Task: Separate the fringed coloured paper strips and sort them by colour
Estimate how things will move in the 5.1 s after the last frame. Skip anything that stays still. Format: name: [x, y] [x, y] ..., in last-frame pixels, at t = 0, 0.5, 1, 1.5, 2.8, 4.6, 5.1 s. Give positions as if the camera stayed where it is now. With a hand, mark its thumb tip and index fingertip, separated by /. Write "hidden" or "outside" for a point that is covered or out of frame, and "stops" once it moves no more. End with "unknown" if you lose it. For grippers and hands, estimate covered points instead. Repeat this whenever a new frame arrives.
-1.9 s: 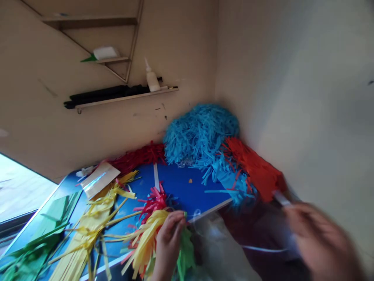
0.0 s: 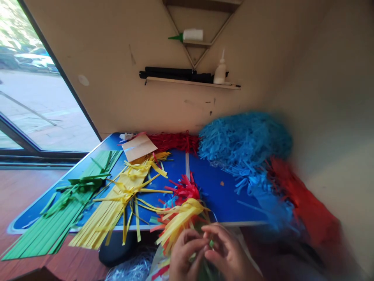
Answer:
multicoloured paper tassel bunch: [184, 215] [185, 217] [184, 226] [184, 236] [202, 222] outside outside
thin white ribbon: [213, 219] [213, 218] [213, 217] [213, 216] hidden hidden [217, 190]
left hand: [207, 247]/[208, 245] [230, 256]/[223, 228] [201, 193]/[206, 194] [210, 204]/[208, 201] [155, 269]/[162, 267] [128, 280]/[134, 279] outside/[127, 276]
right hand: [207, 251]/[202, 234] [254, 242]/[242, 247] unknown

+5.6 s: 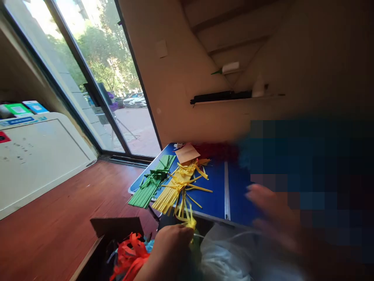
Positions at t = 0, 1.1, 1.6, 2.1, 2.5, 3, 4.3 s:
multicoloured paper tassel bunch: [158, 250] [219, 223] [210, 192] [217, 197] [231, 211] [239, 240] [207, 232]
thin white ribbon: [200, 236] [237, 188] [236, 193] [234, 197] [258, 219] [270, 199] [325, 271]
left hand: [189, 237]/[192, 242] [205, 177]/[199, 185] [224, 204]/[230, 210] [242, 204]/[237, 187] [233, 213]/[236, 201] [255, 214]/[258, 208] [217, 221]/[223, 224]
right hand: [228, 236]/[222, 209] [245, 185]/[248, 188] [219, 180]/[221, 183] [229, 189]/[231, 194] [245, 192]/[246, 193] [282, 192]/[272, 187] [317, 280]/[309, 230]

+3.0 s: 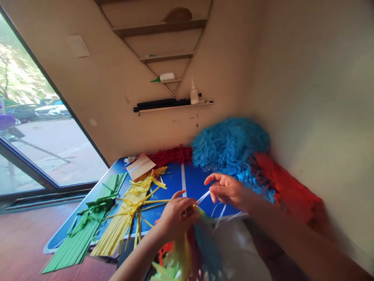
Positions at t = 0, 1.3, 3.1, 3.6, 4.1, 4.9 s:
multicoloured paper tassel bunch: [186, 250] [154, 261] [194, 230] hidden hidden [174, 205]
thin white ribbon: [203, 198] [237, 244] hidden [203, 239] [180, 183] [180, 213]
left hand: [199, 215]/[201, 208] [165, 240]/[173, 240] unknown
right hand: [208, 189]/[206, 185] [236, 255]/[226, 215] [196, 218]/[194, 223] [240, 231]/[229, 227] [191, 178]/[191, 182] [193, 202]/[183, 215]

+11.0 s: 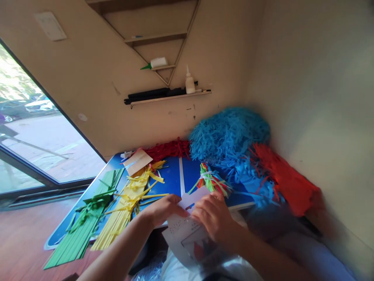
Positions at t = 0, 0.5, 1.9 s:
printed plastic packaging bag: [194, 236] [185, 240] outside
left hand: [187, 216]/[182, 211] [165, 224]/[170, 233] outside
right hand: [196, 217]/[192, 219] outside/[185, 224] outside

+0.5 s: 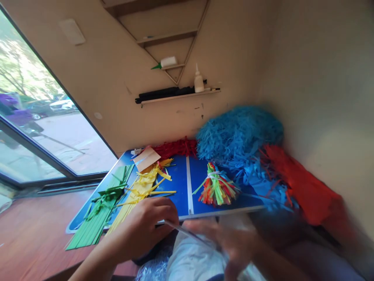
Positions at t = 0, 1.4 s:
printed plastic packaging bag: [193, 236] outside
left hand: [174, 219]/[178, 227] outside
right hand: outside/[192, 220] outside

